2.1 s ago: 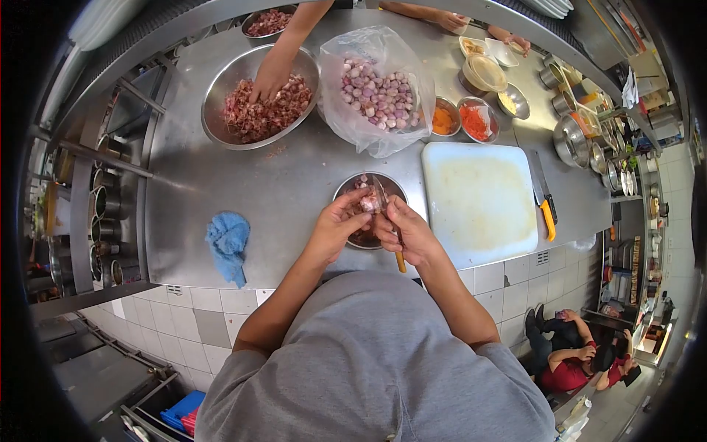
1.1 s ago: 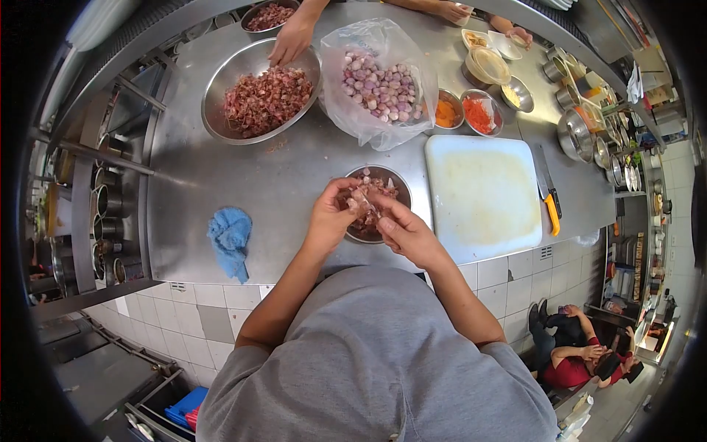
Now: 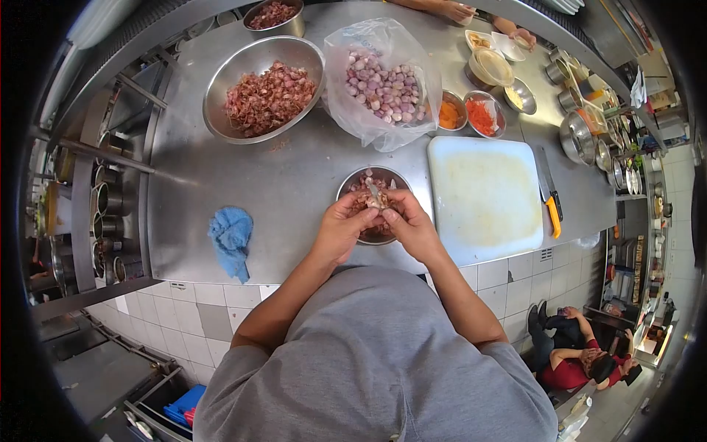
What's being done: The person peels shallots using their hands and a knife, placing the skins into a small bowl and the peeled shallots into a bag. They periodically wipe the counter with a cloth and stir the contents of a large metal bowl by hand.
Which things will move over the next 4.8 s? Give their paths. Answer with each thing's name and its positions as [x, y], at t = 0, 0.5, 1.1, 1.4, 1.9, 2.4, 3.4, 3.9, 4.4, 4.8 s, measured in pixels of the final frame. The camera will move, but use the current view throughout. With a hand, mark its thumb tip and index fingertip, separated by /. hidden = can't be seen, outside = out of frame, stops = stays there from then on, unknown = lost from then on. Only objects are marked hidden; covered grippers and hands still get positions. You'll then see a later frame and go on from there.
small paring knife with wooden handle: [381, 203] [392, 203] [399, 213] [392, 215] [377, 212] [393, 215] [377, 213] [391, 211] [376, 214] [392, 213]
shallot: [374, 203] [380, 194] [371, 201] [361, 191] [359, 200] [357, 193] [359, 201] stops
left hand: [371, 210]/[374, 195] [361, 212]/[360, 204] [370, 207]/[377, 197] [361, 201]/[363, 188] [358, 208]/[358, 195] [359, 202]/[356, 187] [362, 209]/[357, 195] [359, 201]/[358, 188] [359, 206]/[354, 196] [355, 202]/[357, 191]
right hand: [385, 210]/[384, 196] [394, 201]/[392, 192] [398, 204]/[393, 198] [388, 211]/[389, 186] [379, 221]/[375, 195] [387, 209]/[384, 191] [380, 217]/[374, 190] [389, 210]/[383, 187] [378, 223]/[372, 194] [389, 211]/[381, 189]

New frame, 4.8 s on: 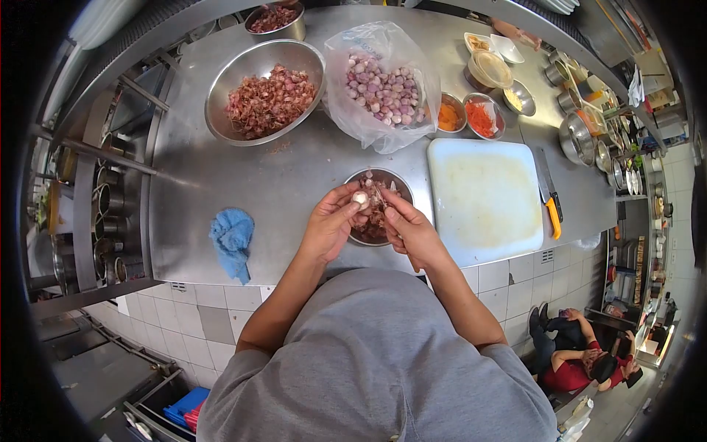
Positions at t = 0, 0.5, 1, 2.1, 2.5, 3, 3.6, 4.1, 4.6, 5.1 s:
small paring knife with wooden handle: [391, 213] [374, 214] [389, 206] [377, 215] [377, 211] [390, 212] [388, 206] [398, 225] stops
shallot: [360, 199] [361, 198] [359, 201] [358, 199] [359, 199] [344, 182] [365, 188] [360, 124] hidden hidden
left hand: [355, 203]/[357, 192] [359, 205]/[355, 193] [355, 203]/[354, 189] [359, 208]/[354, 192] [362, 209]/[356, 192] [337, 185]/[343, 175] [357, 189]/[363, 186] [349, 123]/[358, 120] [317, 118]/[313, 109] [276, 89]/[277, 82]
right hand: [388, 211]/[381, 190] [376, 224]/[372, 193] [387, 214]/[384, 194] [378, 223]/[375, 190] [382, 220]/[376, 195] [389, 217]/[385, 196] [387, 215]/[387, 187] [395, 208]/[389, 195] stops

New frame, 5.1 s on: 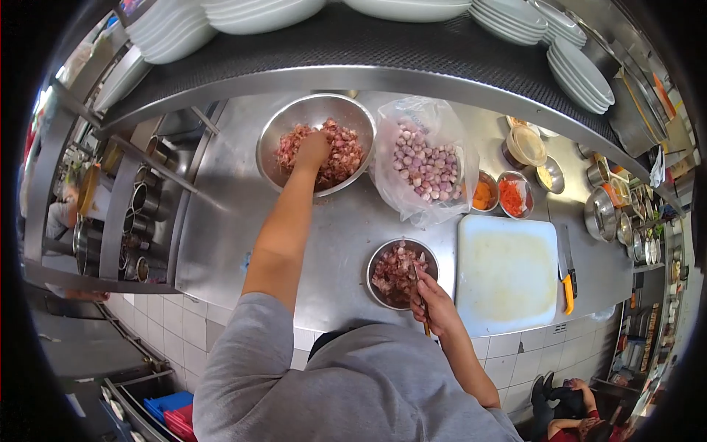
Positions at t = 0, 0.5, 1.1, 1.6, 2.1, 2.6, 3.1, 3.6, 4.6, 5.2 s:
small paring knife with wooden handle: [422, 296] [421, 294] [418, 299] [420, 299] [423, 303] [414, 278] [416, 291] [425, 295] [414, 288] [417, 288]
shallot: hidden hidden hidden hidden hidden [404, 260] [409, 271] [413, 271] [407, 271] [407, 273]
left hand: [327, 144]/[329, 138] [320, 163]/[321, 155] [298, 161]/[299, 158] [322, 159]/[324, 158] [317, 159]/[322, 150] [399, 253]/[406, 241] [404, 275]/[405, 263] [406, 272]/[411, 262] [400, 276]/[404, 264] [403, 281]/[406, 268]
right hand: [420, 283]/[413, 271] [419, 277]/[412, 268] [414, 283]/[408, 274] [417, 284]/[409, 275] [419, 282]/[411, 272] [412, 287]/[421, 250] [419, 301]/[419, 269] [426, 290]/[422, 271] [417, 299]/[419, 265] [417, 295]/[415, 273]

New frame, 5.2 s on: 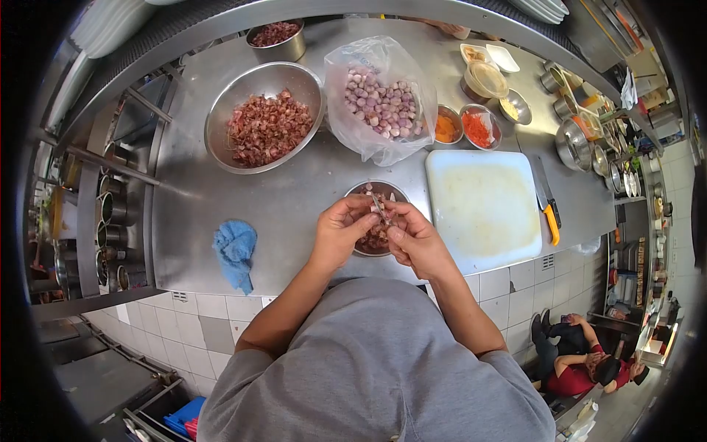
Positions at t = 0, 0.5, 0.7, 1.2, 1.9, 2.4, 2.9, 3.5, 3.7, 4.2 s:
small paring knife with wooden handle: [388, 222] [392, 220] [398, 229] [398, 224] [384, 231] [391, 225] [384, 226] [394, 236] [387, 228] [381, 228]
left hand: [372, 218]/[373, 203] [377, 217]/[383, 206] [371, 205]/[378, 193] [369, 209]/[374, 198] [367, 227]/[371, 209] [373, 218]/[373, 203] [367, 214]/[365, 198] [367, 212]/[368, 202] [366, 210]/[370, 198] [360, 208]/[366, 197]
right hand: [390, 230]/[383, 208] [392, 223]/[390, 209] [392, 219]/[388, 208] [395, 216]/[391, 204] [387, 241]/[382, 211] [388, 233]/[380, 207] stops

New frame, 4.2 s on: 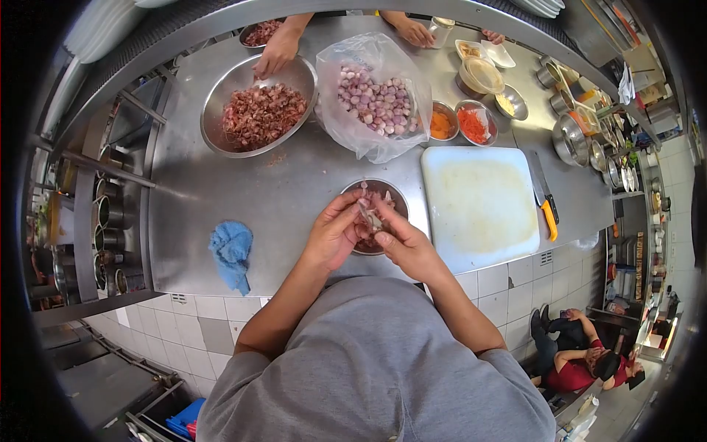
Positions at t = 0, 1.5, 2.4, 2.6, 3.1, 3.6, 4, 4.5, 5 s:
small paring knife with wooden handle: [376, 228] [391, 238] [383, 225] [384, 225] [388, 226] [386, 223] [378, 226] [391, 224] [387, 227]
left hand: [354, 207]/[360, 196] [354, 208]/[361, 199] [360, 219]/[363, 200] [367, 220]/[369, 200] [365, 219]/[370, 197] [362, 215]/[365, 203] [362, 215]/[359, 204] [354, 208]/[361, 194] [356, 207]/[366, 198]

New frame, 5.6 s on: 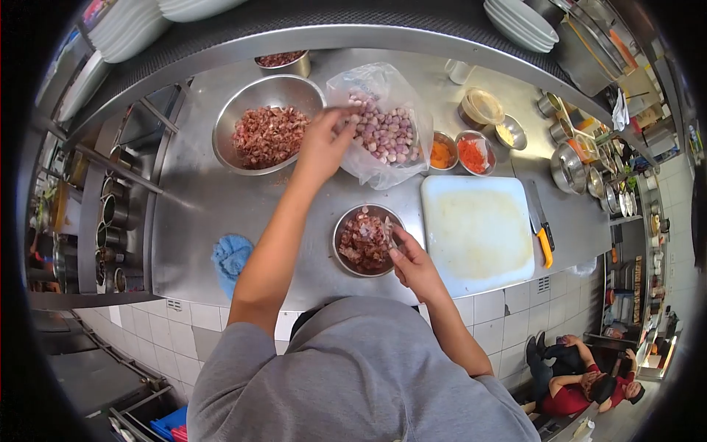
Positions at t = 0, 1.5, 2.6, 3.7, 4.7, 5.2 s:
left hand: [354, 129]/[355, 116] [280, 145]/[276, 130] [266, 141]/[271, 134] [267, 148]/[265, 141] [269, 133]/[263, 133] [280, 149]/[272, 139]
right hand: [392, 253]/[393, 230] [381, 260]/[375, 245] [379, 264]/[375, 248] [388, 248]/[382, 239] [379, 253]/[377, 240] [383, 254]/[383, 240]

